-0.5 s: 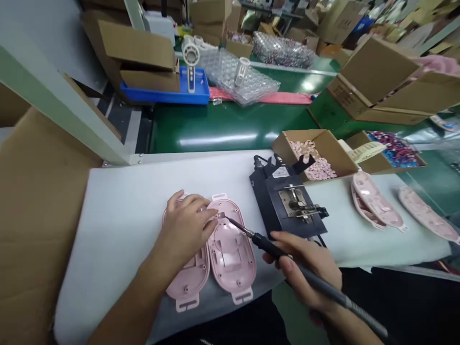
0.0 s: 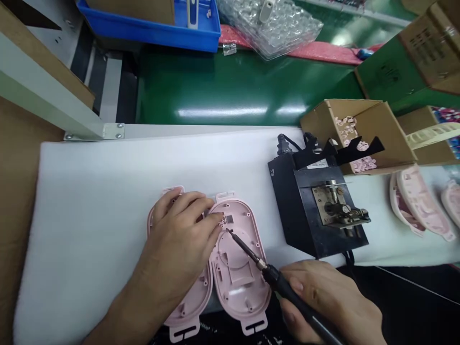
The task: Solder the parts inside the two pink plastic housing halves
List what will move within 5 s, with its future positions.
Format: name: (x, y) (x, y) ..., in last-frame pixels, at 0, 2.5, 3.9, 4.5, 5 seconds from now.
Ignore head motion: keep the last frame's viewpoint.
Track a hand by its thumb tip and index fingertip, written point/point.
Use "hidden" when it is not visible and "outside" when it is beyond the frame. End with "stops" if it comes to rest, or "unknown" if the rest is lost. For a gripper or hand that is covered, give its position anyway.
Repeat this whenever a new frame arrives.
black soldering iron: (287, 290) (266, 264) hidden (283, 257) (277, 262)
right hand: (286, 284)/(285, 282) (263, 271)/(269, 269) unknown

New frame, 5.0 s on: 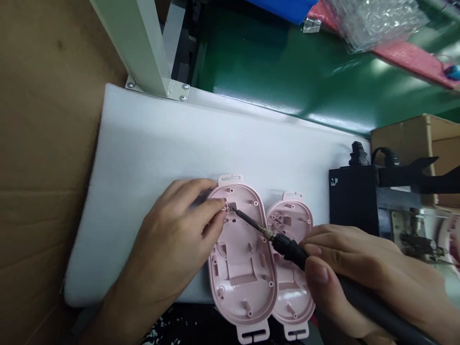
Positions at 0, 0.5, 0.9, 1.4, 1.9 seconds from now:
right hand: (307, 253)/(306, 261) (298, 258)/(301, 266) (298, 258)/(300, 266) (301, 260)/(299, 264) (302, 262)/(301, 264)

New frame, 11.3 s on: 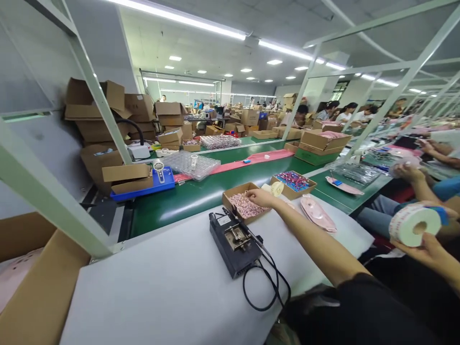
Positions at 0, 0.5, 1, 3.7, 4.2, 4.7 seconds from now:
pink plastic housing half: hidden hidden (185, 294) (190, 332) (184, 327) (193, 321)
pink plastic housing half: hidden hidden (169, 290) (151, 311) (144, 306) (157, 312)
small pink button insert: hidden hidden hidden (186, 271) (186, 282) (198, 280)
small pink button insert: hidden hidden hidden hidden (183, 285) (149, 278)
right hand: (244, 200)/(245, 198) (244, 200)/(245, 197) (244, 200)/(246, 197) (189, 272)/(187, 272) (183, 286)/(181, 284) (197, 285)/(194, 281)

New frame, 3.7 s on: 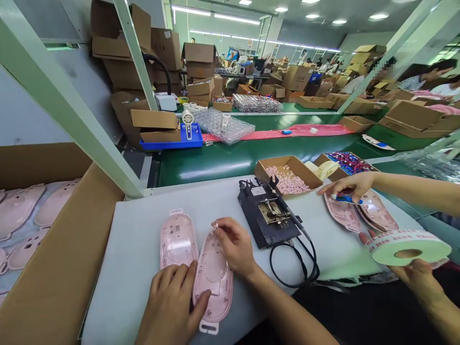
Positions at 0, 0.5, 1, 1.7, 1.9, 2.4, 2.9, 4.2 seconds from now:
pink plastic housing half: (178, 251) (175, 249) (184, 254) (180, 259) (179, 260) (177, 258) (179, 257) (180, 263)
small pink button insert: (215, 227) (219, 238) (226, 238) (214, 242) stops
small pink button insert: hidden (214, 240) (177, 224) (178, 231) (178, 231) (174, 234) (177, 233) (176, 238)
left hand: (203, 286)/(198, 263) (218, 242)/(221, 230) (174, 227)/(173, 224) (173, 233)/(179, 231) (174, 235)/(181, 230) (176, 237)/(178, 231) (176, 233)/(180, 232) (183, 234)/(182, 224)
right hand: (219, 229)/(216, 228) (216, 242)/(212, 238) (225, 242)/(222, 238) (219, 247)/(211, 245) (218, 256)/(210, 252) (231, 245)/(221, 240) (227, 247)/(221, 244) (221, 240)/(218, 223)

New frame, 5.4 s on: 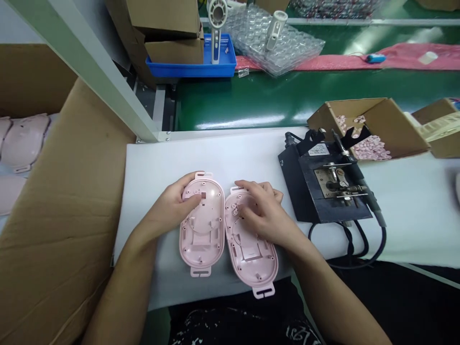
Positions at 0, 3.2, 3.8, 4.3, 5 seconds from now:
black soldering iron: (362, 180) (323, 240) (305, 232) (297, 234) (298, 236)
pink plastic housing half: (202, 223) (191, 201) stops
small pink button insert: (195, 198) (186, 188) stops
left hand: (203, 193)/(206, 176) (228, 215)/(236, 215) stops
right hand: (245, 205)/(234, 186) (319, 239)/(315, 223) (288, 228)/(296, 225) (280, 223)/(282, 225) (280, 223)/(286, 227)

